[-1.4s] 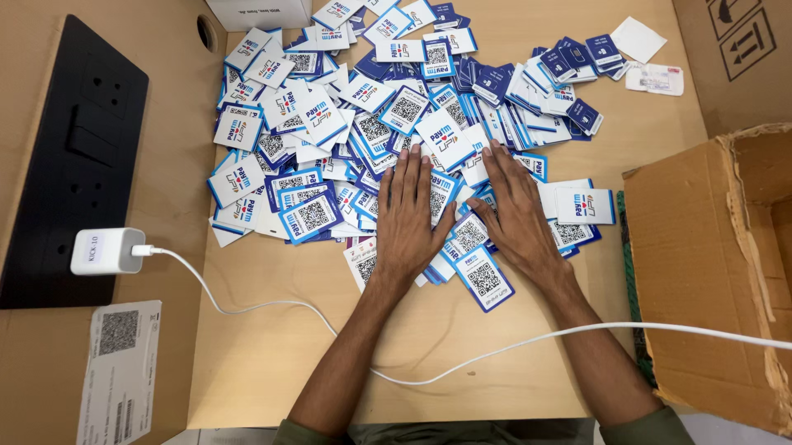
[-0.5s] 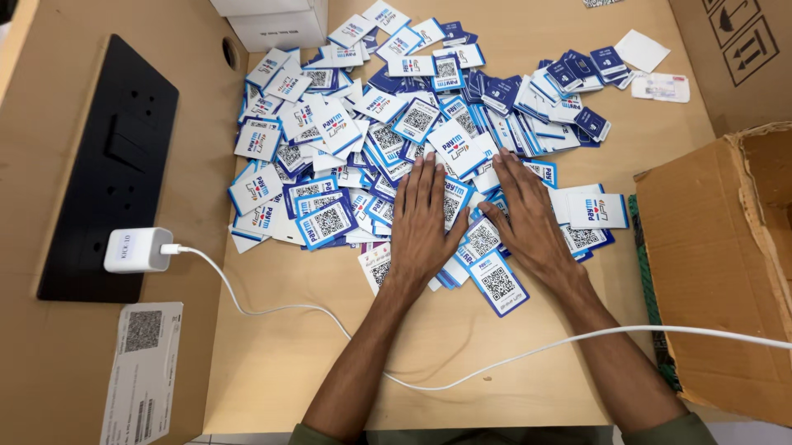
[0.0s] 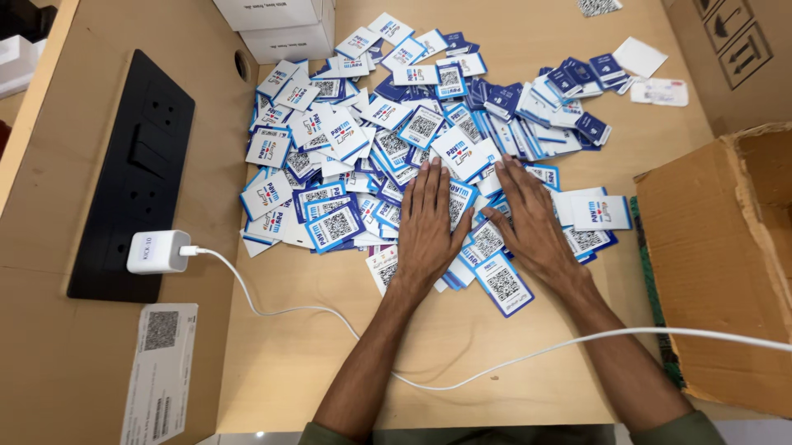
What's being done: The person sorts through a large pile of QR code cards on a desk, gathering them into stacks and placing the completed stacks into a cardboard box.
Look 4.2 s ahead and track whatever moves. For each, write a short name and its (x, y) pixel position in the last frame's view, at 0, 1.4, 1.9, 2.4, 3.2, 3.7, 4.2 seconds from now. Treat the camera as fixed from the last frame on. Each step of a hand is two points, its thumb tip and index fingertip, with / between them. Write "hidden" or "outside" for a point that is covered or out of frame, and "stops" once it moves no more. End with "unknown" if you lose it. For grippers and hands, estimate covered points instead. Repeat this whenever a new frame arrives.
stack of blue and white QR code cards: (458, 205) (425, 196) (429, 196) (454, 178) (462, 189) (406, 164) (433, 172)
left hand: (471, 208)/(442, 168) (430, 170)/(445, 157) (435, 170)/(453, 166) (436, 138)/(478, 142) (472, 171)/(486, 151) (393, 134)/(406, 139) (420, 136)/(444, 135)
right hand: (484, 210)/(500, 162) (486, 222)/(488, 200) (493, 225)/(501, 196) (508, 160)/(508, 141) (484, 151)/(481, 124) (498, 253)/(475, 194) (506, 176)/(501, 164)

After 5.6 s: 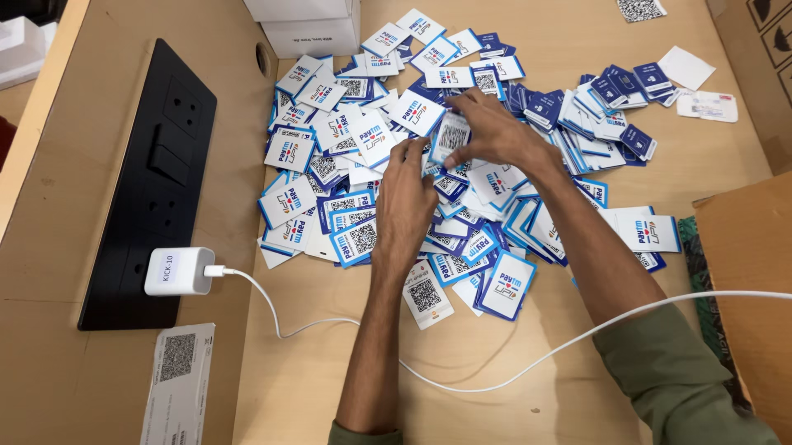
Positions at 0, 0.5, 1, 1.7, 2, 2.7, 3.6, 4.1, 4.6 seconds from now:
stack of blue and white QR code cards: (418, 158) (437, 164) (470, 181) (475, 184) (456, 169) (461, 174) (433, 182) (458, 180) (494, 198)
left hand: (425, 179)/(422, 140) (456, 167)/(455, 151) (497, 192)/(487, 174) (498, 192)/(495, 171) (478, 164)/(480, 153) (444, 150)/(462, 132) (400, 148)/(416, 149) (454, 157)/(445, 137) (502, 202)/(507, 187)
right hand: (448, 172)/(453, 102) (508, 175)/(518, 159) (540, 157)/(544, 151) (531, 173)/(537, 155) (553, 159)/(560, 148) (506, 205)/(485, 194) (541, 167)/(532, 154) (494, 183)/(503, 173) (496, 249)/(490, 158)

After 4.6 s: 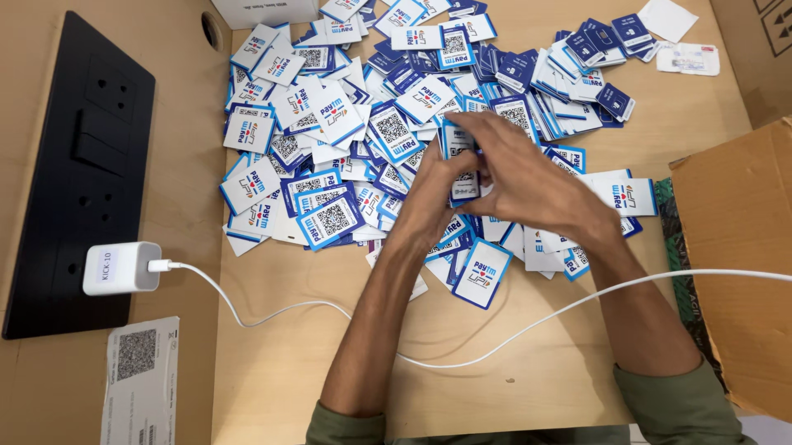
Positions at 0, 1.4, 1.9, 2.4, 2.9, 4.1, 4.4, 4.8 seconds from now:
stack of blue and white QR code cards: (460, 161) (440, 160) (437, 143) (452, 164) (440, 162) (432, 153) (430, 169) (450, 149)
left hand: (470, 165)/(475, 148) (432, 117)/(448, 119) (461, 146)/(466, 132) (488, 210)/(470, 163) (450, 166)/(440, 146) (475, 144)/(458, 158) (418, 110)/(446, 120) (440, 126)/(451, 115)
right hand: (464, 216)/(452, 116) (498, 132)/(504, 115) (551, 141)/(558, 127) (545, 185)/(549, 143) (559, 140)/(566, 123) (496, 134)/(489, 127) (503, 115)/(492, 113) (468, 141)/(473, 118)

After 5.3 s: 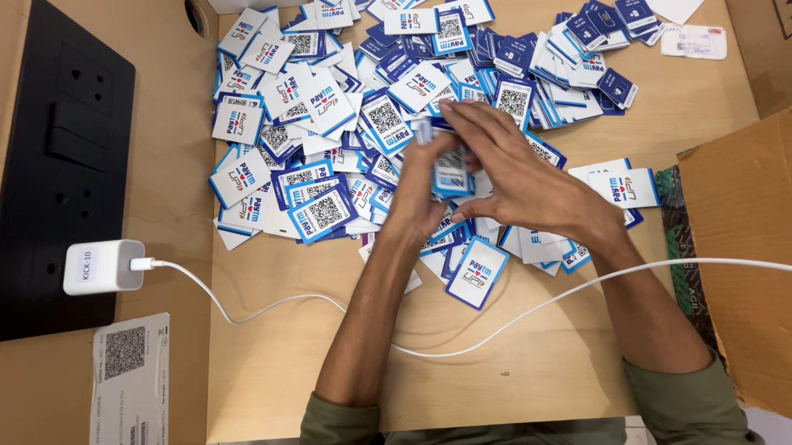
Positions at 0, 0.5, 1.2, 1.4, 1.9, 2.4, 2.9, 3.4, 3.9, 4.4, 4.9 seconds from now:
stack of blue and white QR code cards: (449, 161) (471, 160) (427, 146) (351, 135) (301, 133) (372, 132) (440, 143) (440, 143) (426, 146) (426, 139) (465, 155)
left hand: (460, 135)/(466, 129) (486, 129)/(477, 107) (419, 96)/(433, 91) (328, 88)/(338, 85) (283, 92)/(274, 67) (382, 98)/(384, 79) (476, 151)/(472, 114) (481, 152)/(473, 129) (416, 99)/(425, 80) (419, 120)/(417, 86) (481, 129)/(491, 135)
right hand: (458, 221)/(444, 111) (478, 215)/(454, 114) (462, 186)/(457, 97) (446, 144)/(435, 108) (366, 169)/(352, 114) (491, 120)/(497, 88) (509, 124)/(513, 93) (484, 141)/(486, 98) (494, 121)/(510, 80) (454, 154)/(462, 103) (470, 210)/(461, 104)

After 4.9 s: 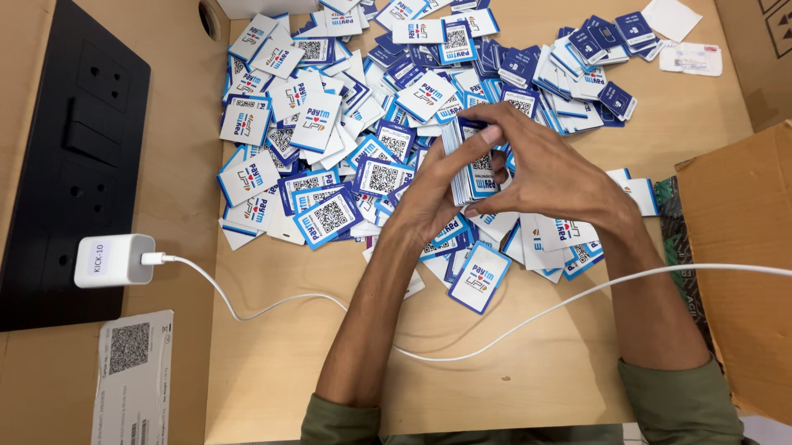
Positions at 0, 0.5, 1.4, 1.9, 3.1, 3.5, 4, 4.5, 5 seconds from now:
stack of blue and white QR code cards: (471, 161) (467, 166) (405, 141) (412, 148) (459, 154) (464, 163) (479, 167) (486, 165) (494, 158)
left hand: (489, 135)/(497, 142) (471, 117)/(475, 115) (400, 93)/(406, 92) (424, 117)/(416, 100) (466, 133)/(460, 97) (468, 135)/(480, 124) (487, 122)/(503, 126) (501, 142)/(505, 118) (517, 168)/(509, 123)
right hand: (475, 215)/(468, 111) (463, 225)/(465, 126) (563, 129)/(558, 112) (525, 175)/(531, 147) (473, 156)/(489, 119) (477, 227)/(475, 103) (480, 228)/(482, 121) (487, 224)/(484, 114) (489, 218)/(481, 114)

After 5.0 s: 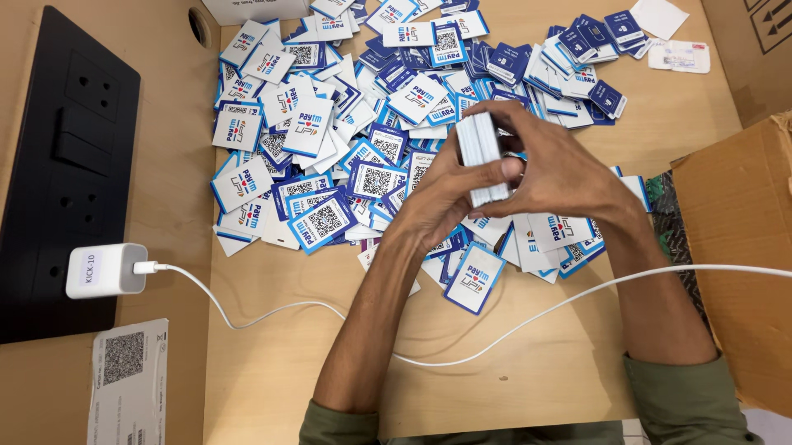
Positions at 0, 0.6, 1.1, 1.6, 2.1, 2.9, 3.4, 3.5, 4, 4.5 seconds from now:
stack of blue and white QR code cards: (483, 158) (529, 186) outside outside (787, 206) (772, 196) outside outside hidden hidden
left hand: (507, 168)/(499, 124) (536, 160)/(540, 152) (779, 409)/(772, 348) outside outside/(765, 152) outside/(757, 159) outside/(743, 166) (791, 222)/(754, 176) (428, 114)/(446, 83) (429, 95)/(431, 64)
right hand: (482, 219)/(471, 115) (505, 241)/(510, 122) (720, 427)/(784, 287) outside (782, 196)/(780, 205) (740, 223)/(763, 219) outside outside (544, 155)/(552, 142) (504, 171)/(530, 150)

